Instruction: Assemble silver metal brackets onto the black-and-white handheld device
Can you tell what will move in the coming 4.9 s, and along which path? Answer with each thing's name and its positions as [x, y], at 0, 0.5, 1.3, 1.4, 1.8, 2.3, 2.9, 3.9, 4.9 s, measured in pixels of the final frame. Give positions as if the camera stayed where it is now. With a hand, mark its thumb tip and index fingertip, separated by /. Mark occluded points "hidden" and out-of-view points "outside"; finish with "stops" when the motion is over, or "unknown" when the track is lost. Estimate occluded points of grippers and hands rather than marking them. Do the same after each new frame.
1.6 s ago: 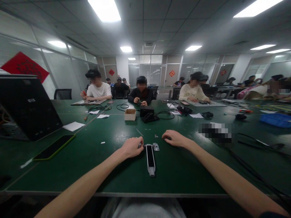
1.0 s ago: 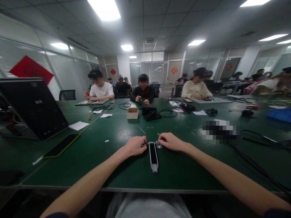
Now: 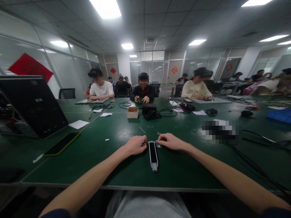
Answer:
left hand: [145, 145]/[146, 143] [145, 145]/[146, 143] [145, 143]/[145, 141] [145, 143]/[145, 141] [147, 140]/[149, 138] [147, 144]/[148, 141] [145, 145]/[145, 143] stops
right hand: [157, 142]/[158, 144] [157, 144]/[157, 144] [160, 133]/[159, 133] [161, 133]/[161, 134] [157, 137]/[155, 137] [153, 141]/[153, 139] [158, 145]/[158, 144] [157, 145]/[158, 145] [203, 127]/[211, 122]

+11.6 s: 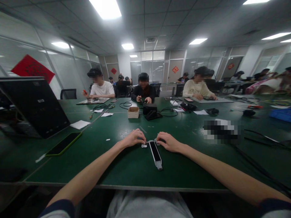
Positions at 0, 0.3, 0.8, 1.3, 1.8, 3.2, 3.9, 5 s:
right hand: [157, 142]/[157, 143] [157, 142]/[157, 143] [158, 142]/[157, 143] [158, 143]/[158, 143] [165, 133]/[164, 133] [159, 143]/[158, 143] stops

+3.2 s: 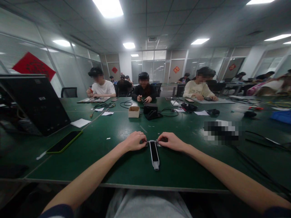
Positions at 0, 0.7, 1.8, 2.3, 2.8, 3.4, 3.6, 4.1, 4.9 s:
left hand: [145, 143]/[146, 143] [146, 143]/[146, 143] [146, 143]/[146, 143] [146, 143]/[146, 143] [145, 143]/[146, 143] [145, 140]/[144, 141] [146, 137]/[147, 137] [152, 139]/[153, 140] [145, 144]/[145, 143]
right hand: [159, 143]/[158, 142] [159, 142]/[159, 142] [159, 142]/[158, 141] [161, 140]/[159, 142] [162, 141]/[159, 142] [161, 135]/[159, 135] [160, 134]/[159, 135] [152, 140]/[153, 141] [160, 143]/[160, 143]

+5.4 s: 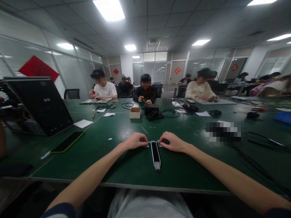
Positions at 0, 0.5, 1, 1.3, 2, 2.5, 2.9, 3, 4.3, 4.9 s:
black-and-white handheld device: [156, 155] [156, 155] [156, 155] [156, 155] [156, 158] [163, 153] [184, 126] [188, 125] [188, 122] [188, 122]
silver metal bracket: [147, 145] [147, 145] [147, 145] [147, 145] [148, 144] [148, 144] [175, 126] [180, 124] [185, 121] [185, 122]
left hand: [148, 145]/[147, 144] [147, 144]/[147, 143] [148, 145]/[146, 143] [148, 146]/[146, 143] [148, 146]/[146, 142] [146, 138]/[144, 139] [145, 141]/[144, 141] stops
right hand: [160, 144]/[161, 144] [161, 144]/[161, 144] [160, 144]/[161, 144] [160, 143]/[160, 143] [152, 151]/[152, 148] [156, 147]/[157, 144] [180, 127]/[184, 126] [184, 125]/[188, 124] [190, 125]/[186, 120] [190, 125]/[186, 120]

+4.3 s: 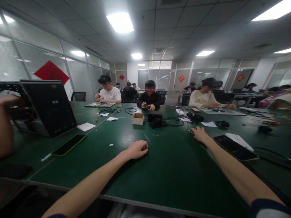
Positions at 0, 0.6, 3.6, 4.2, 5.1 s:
black-and-white handheld device: [193, 131] [193, 132] [199, 134] stops
right hand: [195, 135]/[191, 130] [195, 135]/[191, 130] [195, 133]/[201, 136] [195, 133]/[201, 136] [197, 134]/[202, 132]

